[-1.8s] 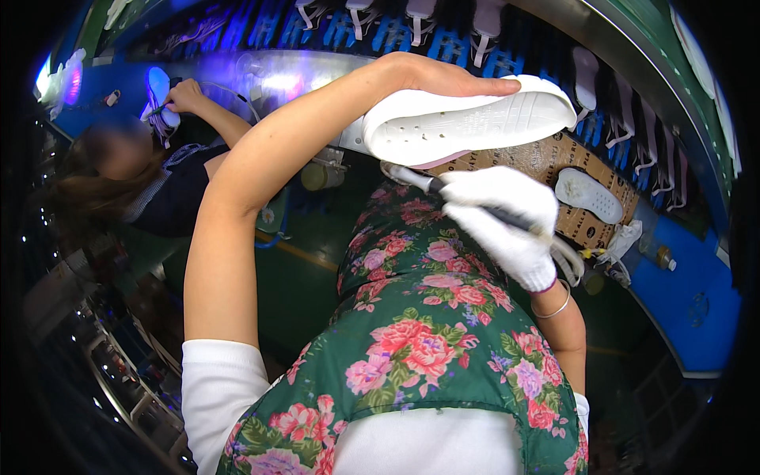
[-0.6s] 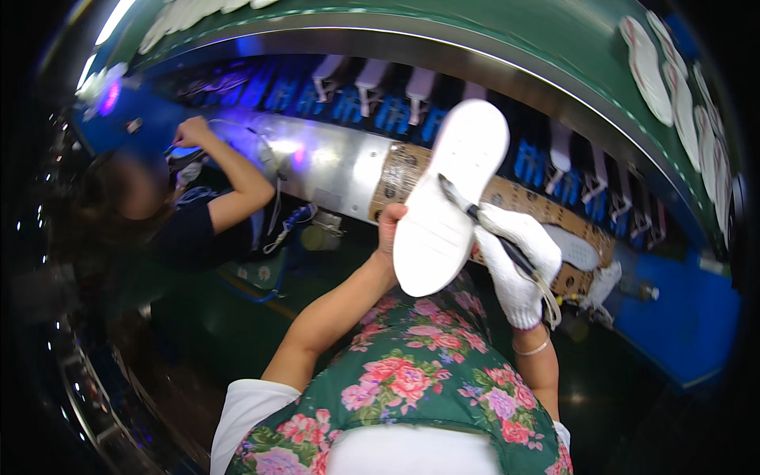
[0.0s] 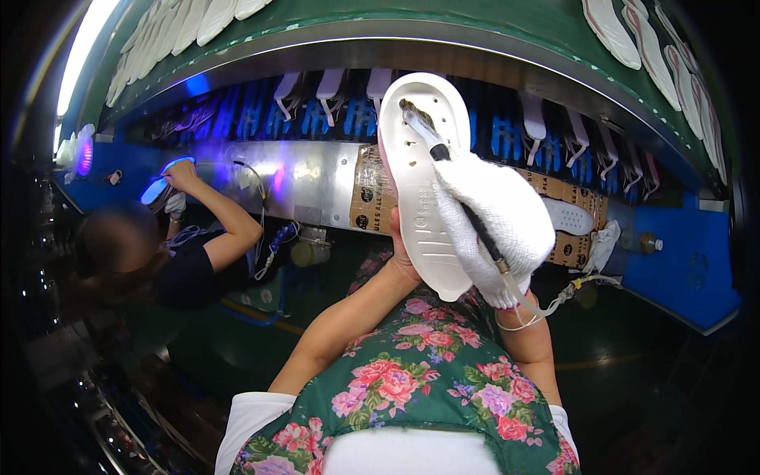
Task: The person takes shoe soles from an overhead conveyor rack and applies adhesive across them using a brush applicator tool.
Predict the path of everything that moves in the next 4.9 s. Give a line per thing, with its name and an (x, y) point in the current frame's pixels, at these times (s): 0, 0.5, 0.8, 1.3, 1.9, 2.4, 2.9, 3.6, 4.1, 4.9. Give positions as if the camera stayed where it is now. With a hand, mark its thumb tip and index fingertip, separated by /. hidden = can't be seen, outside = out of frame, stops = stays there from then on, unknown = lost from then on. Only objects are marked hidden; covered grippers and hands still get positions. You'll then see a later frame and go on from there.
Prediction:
white shoe sole with pink trim: (427, 184) (419, 166) (424, 163) (420, 161) (408, 148) (396, 147) (410, 144) (468, 146) (474, 156) (443, 183)
black-handled glue brush with hose: (451, 176) (427, 191) (436, 178) (428, 196) (419, 217) (445, 220) (425, 260) (420, 263) (417, 271) (523, 157)
left hand: (383, 208)/(442, 177) (389, 189)/(450, 177) (391, 185)/(449, 175) (398, 180)/(455, 168) (362, 172)/(441, 155) (343, 163)/(425, 138) (353, 147)/(440, 142) (362, 122)/(464, 139) (374, 123)/(464, 138) (397, 159)/(463, 167)
right hand: (452, 211)/(450, 181) (431, 206)/(437, 179) (433, 198)/(443, 175) (421, 215)/(427, 187) (416, 230)/(413, 211) (437, 232)/(437, 216) (423, 263)/(419, 249) (417, 275)/(405, 262) (415, 286)/(409, 272) (510, 155)/(515, 141)

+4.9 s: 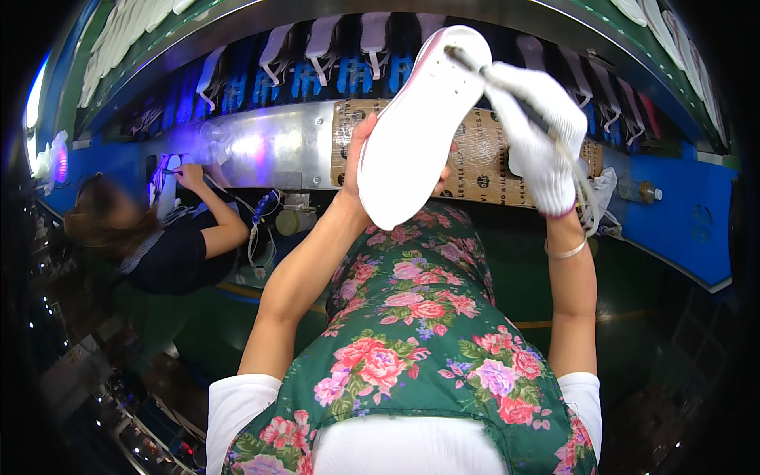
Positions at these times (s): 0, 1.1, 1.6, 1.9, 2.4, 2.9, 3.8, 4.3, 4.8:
white shoe sole with pink trim: (420, 127) outside outside stops
white shoe sole with pink trim: hidden outside outside outside outside outside (336, 213) (335, 171) (337, 170)
black-handled glue brush with hose: (508, 90) (486, 184) (484, 186) (490, 195) (486, 184) (462, 163) (357, 159) (363, 124) (363, 132)
left hand: (368, 107)/(443, 109) outside outside outside outside (214, 5)/(214, 2) (306, 172)/(354, 158) (299, 165)/(384, 144) (302, 158)/(375, 125)
right hand: (494, 88)/(498, 72) (492, 184)/(493, 169) (489, 185)/(489, 173) (493, 192)/(495, 180) (491, 180)/(491, 169) (469, 160)/(467, 148) (358, 175)/(355, 156) (365, 136)/(342, 113) (372, 158)/(353, 141)

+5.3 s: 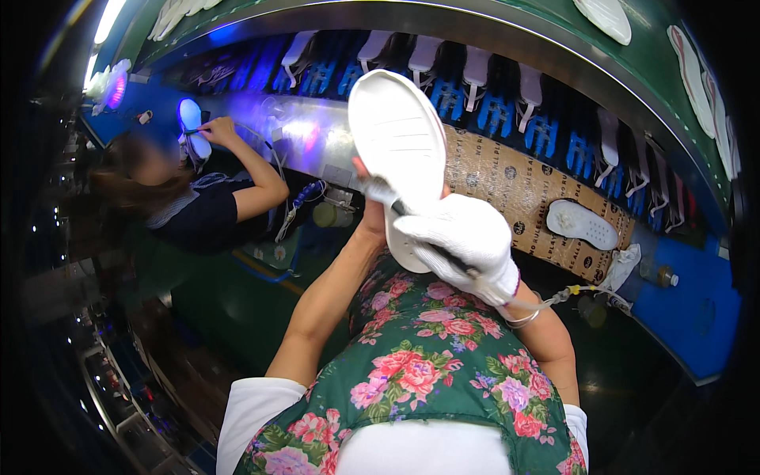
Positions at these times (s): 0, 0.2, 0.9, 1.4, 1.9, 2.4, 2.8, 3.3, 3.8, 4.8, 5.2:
white shoe sole with pink trim: (401, 166) (400, 158) (388, 134) (407, 131) (448, 148) (459, 177) (452, 180) (454, 164) (452, 168) (453, 168) (461, 168)
black-handled glue brush with hose: (418, 223) (434, 206) (426, 236) (428, 247) (433, 235) (429, 239) (439, 236) (443, 236) (510, 175) (488, 187) (474, 188)
left hand: (336, 158)/(428, 143) (328, 151)/(422, 136) (321, 129)/(416, 126) (347, 105)/(440, 114) (412, 102)/(472, 129) (493, 144)/(476, 161) (500, 163)/(468, 159) (496, 135)/(467, 144) (448, 147)/(477, 154) (405, 174)/(474, 156) (423, 189)/(482, 172)
right hand: (423, 232)/(414, 214) (424, 230)/(411, 216) (421, 256)/(407, 244) (423, 257)/(413, 245) (427, 254)/(416, 243) (428, 251)/(418, 241) (439, 242)/(436, 233) (443, 245)/(438, 230) (508, 180)/(510, 165) (483, 206)/(486, 187) (470, 211)/(476, 181)

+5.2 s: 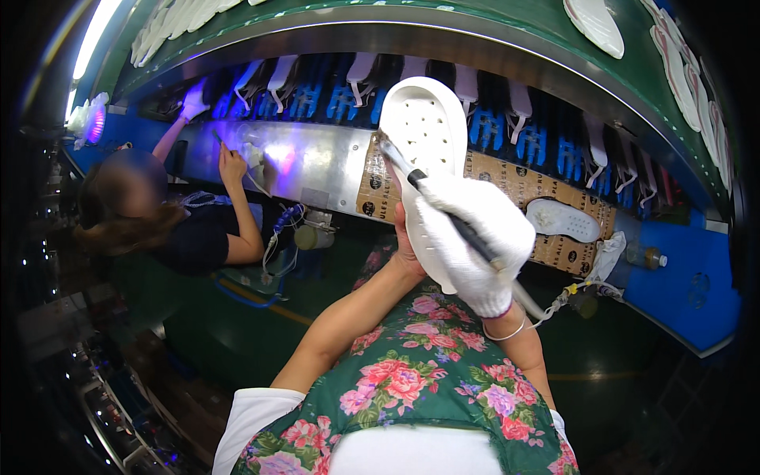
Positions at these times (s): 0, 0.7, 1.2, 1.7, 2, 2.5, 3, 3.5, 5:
white shoe sole with pink trim: (427, 178) (424, 159) (412, 136) (408, 139) (421, 134) (458, 136) (484, 167) (465, 138) outside
black-handled glue brush with hose: (436, 196) (449, 193) (426, 220) (449, 215) (442, 225) (421, 268) (426, 266) (425, 248) (506, 236)
left hand: (392, 202)/(452, 180) (377, 171)/(450, 150) (368, 161)/(451, 144) (355, 153)/(442, 133) (352, 144)/(440, 126) (364, 126)/(470, 140) (410, 126)/(483, 154) (389, 114)/(466, 128) outside
right hand: (435, 219)/(437, 189) (431, 212)/(434, 189) (429, 226)/(426, 207) (440, 231)/(436, 216) (433, 243)/(427, 230) (421, 277)/(415, 264) (429, 277)/(421, 263) (426, 252)/(424, 239) (506, 232)/(509, 221)

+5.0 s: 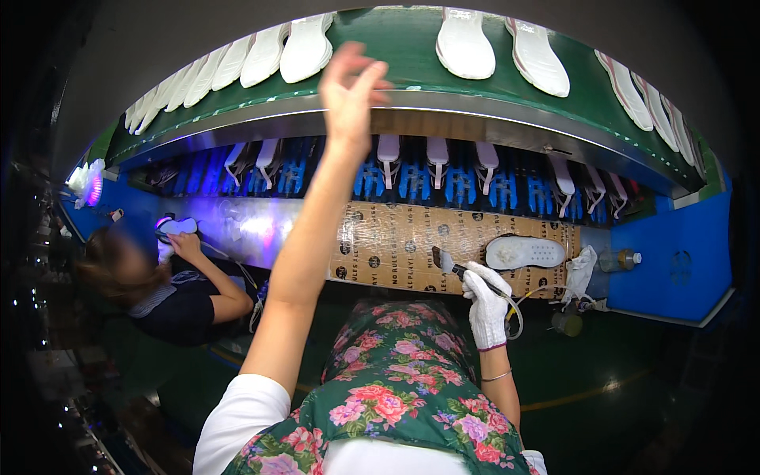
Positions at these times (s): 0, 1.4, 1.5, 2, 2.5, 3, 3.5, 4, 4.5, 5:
white shoe sole with pink trim: (306, 47) (362, 260) (363, 253) (369, 260) (350, 247) (324, 230) (313, 213) (341, 208) (388, 229) (384, 242)
black-handled glue brush with hose: (469, 277) (389, 250) (382, 234) (379, 249) (362, 257) (360, 299) (361, 300) (369, 305) (375, 291) (376, 297)
left hand: (369, 62)/(364, 49) (312, 249)/(386, 238) (312, 247)/(383, 229) (322, 250)/(384, 229) (299, 241)/(360, 215) (282, 235)/(371, 239) (267, 224)/(349, 217) (287, 193)/(371, 193) (368, 192)/(399, 208) (404, 207)/(400, 220)
right hand: (469, 273)/(470, 263) (385, 258)/(384, 241) (381, 246)/(378, 229) (381, 255)/(377, 241) (370, 274)/(353, 259) (363, 303)/(349, 293) (362, 312)/(346, 303) (370, 314)/(358, 305) (376, 308)/(361, 297) (378, 305)/(368, 295)

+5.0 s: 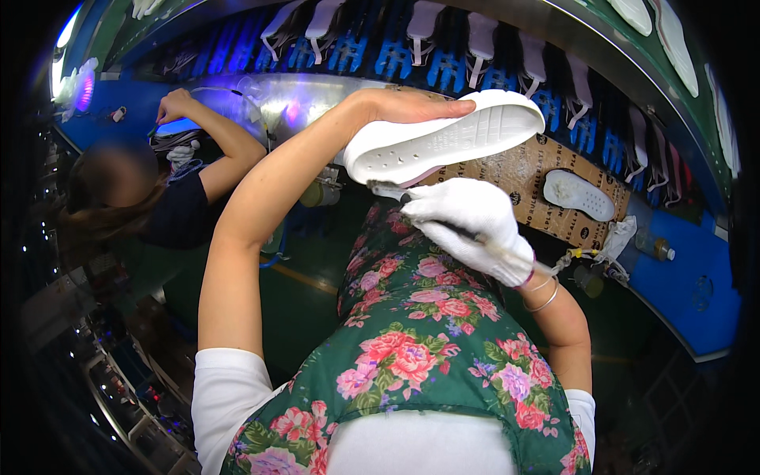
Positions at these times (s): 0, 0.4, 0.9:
white shoe sole with pink trim: (445, 140) (446, 135) (441, 114)
black-handled glue brush with hose: (427, 209) (441, 206) (501, 174)
left hand: (482, 105)/(462, 117) (492, 113)/(455, 119) (417, 62)/(456, 62)
right hand: (426, 219)/(419, 205) (436, 224)/(426, 212) (495, 178)/(494, 154)

